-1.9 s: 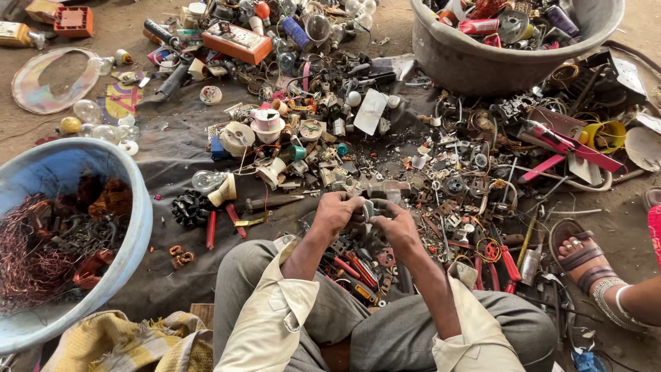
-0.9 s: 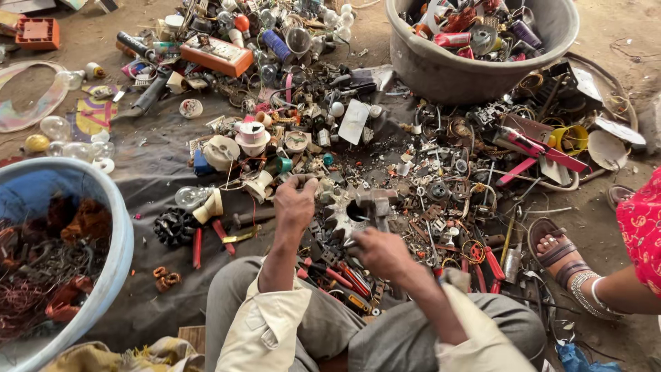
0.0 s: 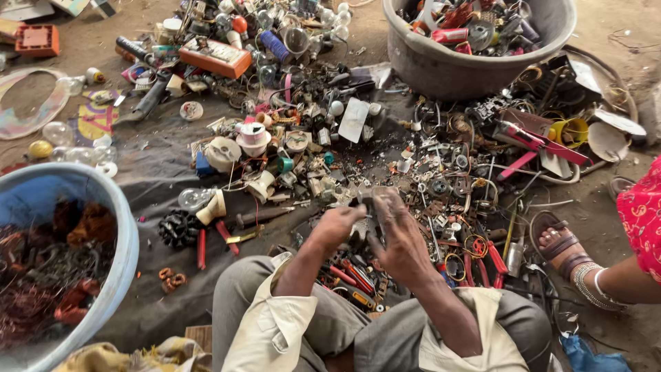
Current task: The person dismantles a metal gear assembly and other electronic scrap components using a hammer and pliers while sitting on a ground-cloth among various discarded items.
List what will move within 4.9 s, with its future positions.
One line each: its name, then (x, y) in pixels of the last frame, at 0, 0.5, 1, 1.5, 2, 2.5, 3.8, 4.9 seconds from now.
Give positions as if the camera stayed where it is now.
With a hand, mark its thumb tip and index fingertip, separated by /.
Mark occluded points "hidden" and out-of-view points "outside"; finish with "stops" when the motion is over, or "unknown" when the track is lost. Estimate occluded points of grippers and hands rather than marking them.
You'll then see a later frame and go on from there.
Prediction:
metal hammer: (381, 198) (379, 204) (380, 189) (380, 195) (379, 189) (379, 187) (386, 183) (379, 212)
teal bulb holder: (281, 165) (281, 165) (281, 165) (301, 160) (228, 135) (230, 142) stops
small dark electrical component with metal contacts: hidden hidden hidden hidden hidden hidden (310, 157) (356, 213)
left hand: (363, 209)/(358, 214) (240, 146)/(238, 144) (273, 157)/(275, 152) (292, 163)/(294, 162) (227, 141)/(221, 133) (292, 165)/(293, 164) (311, 154)/(315, 159) (355, 219)/(359, 212)
right hand: (369, 234)/(379, 193) (364, 251)/(373, 230) (361, 246)/(370, 223) (361, 252)/(369, 231) (361, 252)/(369, 231) (360, 251)/(369, 233) (360, 233)/(370, 214) (363, 215)/(361, 213)

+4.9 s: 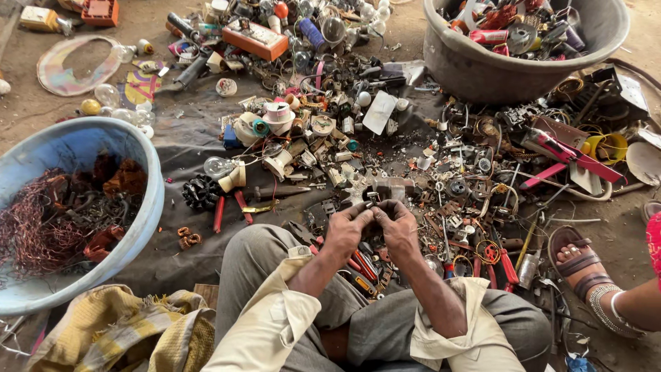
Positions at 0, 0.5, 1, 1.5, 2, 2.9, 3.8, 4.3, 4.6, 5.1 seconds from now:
metal hammer: (398, 192) (398, 192) (398, 192) (398, 192) (389, 204) (336, 183) (329, 184) (342, 184) (359, 190) (345, 170)
small dark electrical component with metal contacts: (372, 206) (373, 211) (371, 205) (350, 200) (346, 201) (343, 197) (343, 199) (342, 200) (340, 197) (342, 195)
left hand: (370, 212)/(375, 206) (367, 206)/(371, 203) (362, 199)/(367, 195) (351, 199)/(348, 192) (342, 203)/(339, 195) (339, 199)/(342, 204) (340, 202)/(338, 198) (340, 201)/(336, 197) (340, 199)/(334, 199) (336, 204)/(338, 209)
right hand: (378, 209)/(377, 207) (381, 210)/(377, 201) (382, 205)/(377, 202) (400, 208)/(410, 200) (397, 219)/(401, 223) (377, 218)/(385, 197) (378, 224)/(385, 203) (378, 217)/(383, 204) (386, 215)/(385, 211) (380, 211)/(390, 190)

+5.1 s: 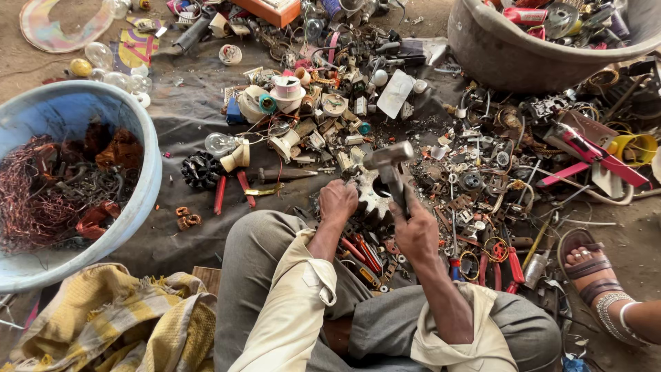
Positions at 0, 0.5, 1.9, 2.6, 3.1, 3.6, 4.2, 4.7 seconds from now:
metal hammer: (393, 176) (388, 179) (428, 211) (428, 211) (428, 211) (414, 209) (411, 203) (407, 201)
small dark electrical component with metal contacts: (351, 183) (353, 186) (390, 196) (389, 199) (382, 197) (356, 200) (354, 193) (357, 193)
left hand: (345, 192)/(346, 197) (347, 190)/(347, 197) (377, 188)/(379, 184) (385, 198)/(385, 199) (377, 201)/(378, 196) (358, 197)/(360, 194) (353, 195)/(351, 194) (359, 194)/(357, 192)
right hand: (394, 205)/(406, 183) (391, 209)/(406, 186) (411, 192)/(403, 188) (395, 202)/(392, 196) (397, 200)/(398, 189) (394, 216)/(404, 211) stops

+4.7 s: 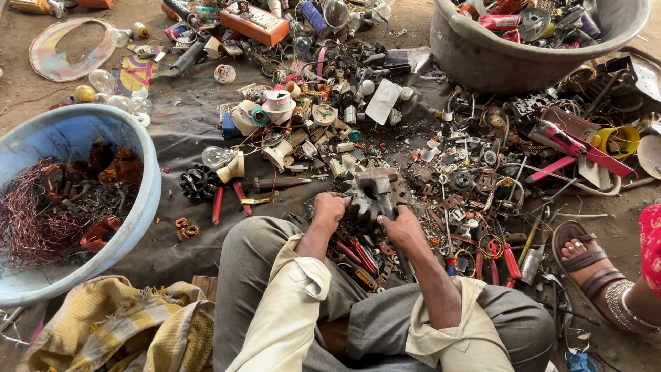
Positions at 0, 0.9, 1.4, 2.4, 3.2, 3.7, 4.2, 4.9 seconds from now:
metal hammer: (385, 200) (374, 197) (378, 188) (391, 186) stops
small dark electrical component with metal contacts: (347, 199) (352, 202) (351, 203) (382, 203) (378, 202) (375, 198) stops
left hand: (349, 200)/(347, 198) (350, 206)/(351, 205) (348, 204)/(354, 206) (383, 206)/(380, 198) (375, 196)/(376, 196) (370, 190)/(373, 197) (370, 191)/(369, 200) (369, 195)/(371, 194)
right hand: (380, 219)/(392, 217) (383, 223)/(389, 207) (386, 218)/(393, 200) (392, 199)/(384, 193) (384, 202)/(380, 196) (384, 203)/(377, 199) (382, 200)/(376, 198) (384, 203)/(381, 194)

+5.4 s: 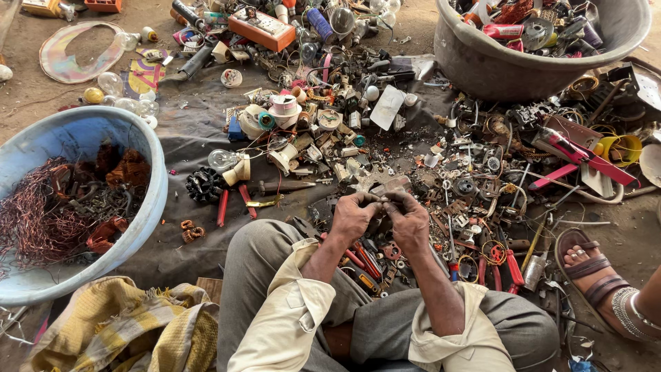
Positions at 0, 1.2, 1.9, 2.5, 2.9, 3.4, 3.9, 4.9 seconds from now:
metal hammer: (393, 187) (396, 196) (390, 189) (379, 197) (379, 200) (385, 194) (383, 195) (381, 198)
small dark electrical component with metal contacts: (380, 203) (359, 200) (355, 198) (356, 199) (356, 200) (358, 195) (354, 197) (357, 201)
left hand: (378, 203)/(380, 201) (357, 199)/(358, 205) (352, 201)/(351, 211) (351, 196)/(351, 208) (351, 191)/(352, 204) (353, 198)/(351, 205) (352, 195)/(350, 198) (354, 200)/(352, 197)
right hand: (387, 205)/(384, 196) (400, 202)/(405, 186) (394, 222)/(402, 204) (383, 228)/(393, 210) (388, 229)/(395, 213) (387, 225)/(392, 214) (388, 227)/(400, 209) (388, 229)/(398, 209)

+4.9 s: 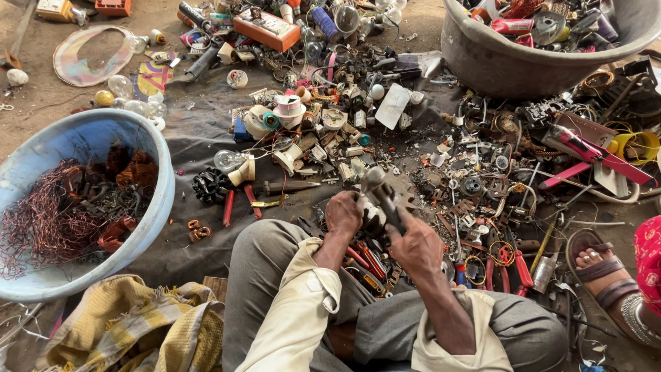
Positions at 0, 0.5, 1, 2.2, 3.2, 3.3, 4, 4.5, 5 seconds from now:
metal hammer: (383, 197) (384, 196) (384, 192) (403, 211) stops
small dark electrical component with metal contacts: (360, 200) (357, 196) (353, 190) (384, 200) (382, 223) (381, 226) (367, 216) (336, 195) (332, 199)
yellow and black screwdriver: (370, 283) (370, 283) (370, 283) (370, 283) (370, 283) (370, 283) hidden hidden (408, 234)
left hand: (357, 199)/(356, 196) (358, 199)/(355, 193) (350, 196)/(349, 188) (375, 198)/(380, 193) (380, 221)/(383, 217) (380, 223)/(382, 217) (365, 205)/(366, 207) (327, 183)/(329, 181) (323, 183)/(327, 181)
right hand: (391, 228)/(401, 208) (390, 226)/(401, 208) (390, 225)/(401, 209) (399, 214)/(406, 199) (386, 223)/(383, 219) (386, 224)/(383, 219) (371, 225)/(370, 216) (375, 273)/(378, 273) (408, 241)/(410, 226)

